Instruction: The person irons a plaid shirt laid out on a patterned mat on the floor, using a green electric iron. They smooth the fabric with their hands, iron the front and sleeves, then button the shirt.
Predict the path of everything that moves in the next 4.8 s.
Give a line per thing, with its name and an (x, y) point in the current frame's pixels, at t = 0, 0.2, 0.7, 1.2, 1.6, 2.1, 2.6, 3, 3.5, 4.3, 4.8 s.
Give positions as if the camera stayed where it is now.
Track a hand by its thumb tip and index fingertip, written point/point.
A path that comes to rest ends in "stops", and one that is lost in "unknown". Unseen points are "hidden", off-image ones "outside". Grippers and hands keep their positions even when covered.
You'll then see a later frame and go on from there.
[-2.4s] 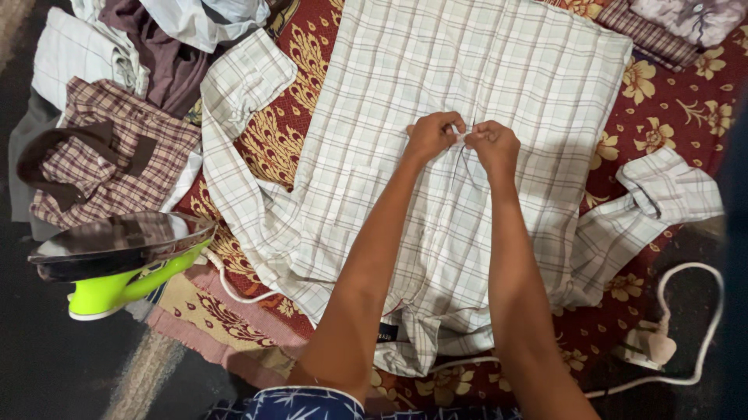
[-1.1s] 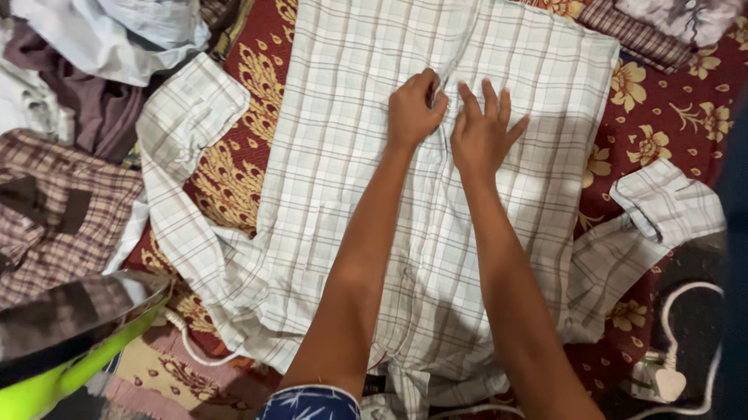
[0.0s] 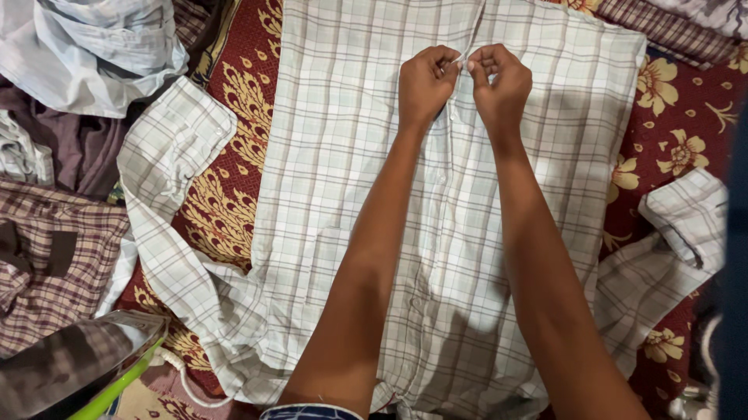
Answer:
left hand: (456, 65)/(455, 56) (456, 65)/(456, 57) (455, 61)/(459, 58) (459, 66)/(457, 62) (464, 67)/(457, 65) (464, 60)/(455, 67) (462, 58)/(457, 64) (463, 53)/(457, 63) (460, 53)/(456, 63) (456, 65)/(457, 58) (440, 82)/(442, 55)

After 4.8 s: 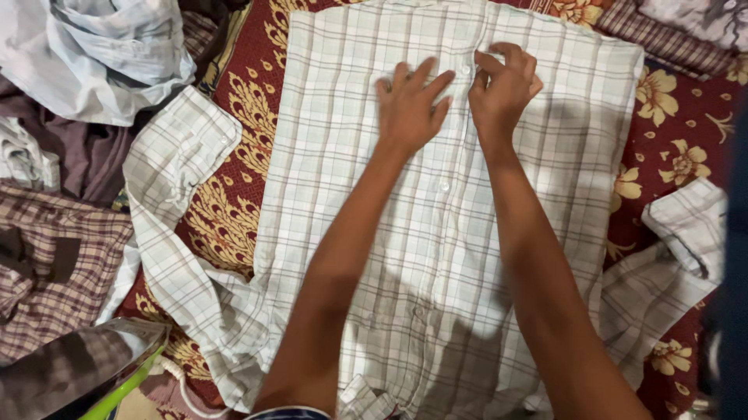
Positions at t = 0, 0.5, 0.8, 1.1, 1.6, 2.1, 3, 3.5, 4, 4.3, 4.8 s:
white plaid long-sleeve shirt: (442, 203) (440, 212) (440, 212) (440, 212) (440, 212) (453, 260) (448, 284) (464, 323) (473, 388) (481, 404) (472, 381)
left hand: (447, 93)/(449, 67) (428, 58)/(416, 20) (423, 41)/(414, 25) (429, 117)/(408, 75) (427, 133)/(411, 98) (495, 335)/(486, 284) outside/(531, 373) (531, 418)/(520, 365) outside/(531, 394) outside outside
right hand: (481, 69)/(474, 61) (479, 38)/(488, 18) (490, 43)/(492, 47) (488, 68)/(485, 49) (550, 122)/(563, 94) (648, 263)/(649, 259) (598, 347)/(593, 341) outside/(626, 387) outside outside outside

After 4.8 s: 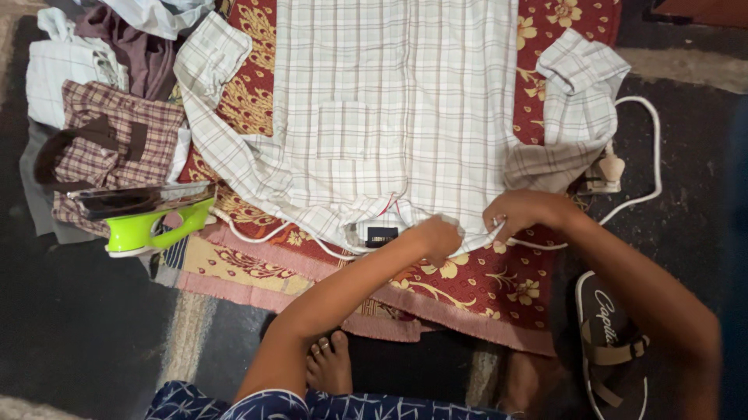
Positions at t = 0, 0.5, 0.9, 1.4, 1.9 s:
white plaid long-sleeve shirt: (400, 86) (392, 77) (385, 76) stops
left hand: (437, 260)/(443, 249) (428, 215)/(431, 197) (450, 150)/(450, 127) (449, 113)/(448, 91) (430, 114)/(434, 90)
right hand: (496, 244)/(494, 230) (447, 181)/(475, 137) (460, 126)/(480, 102) (460, 103)/(463, 79) (442, 100)/(441, 74)

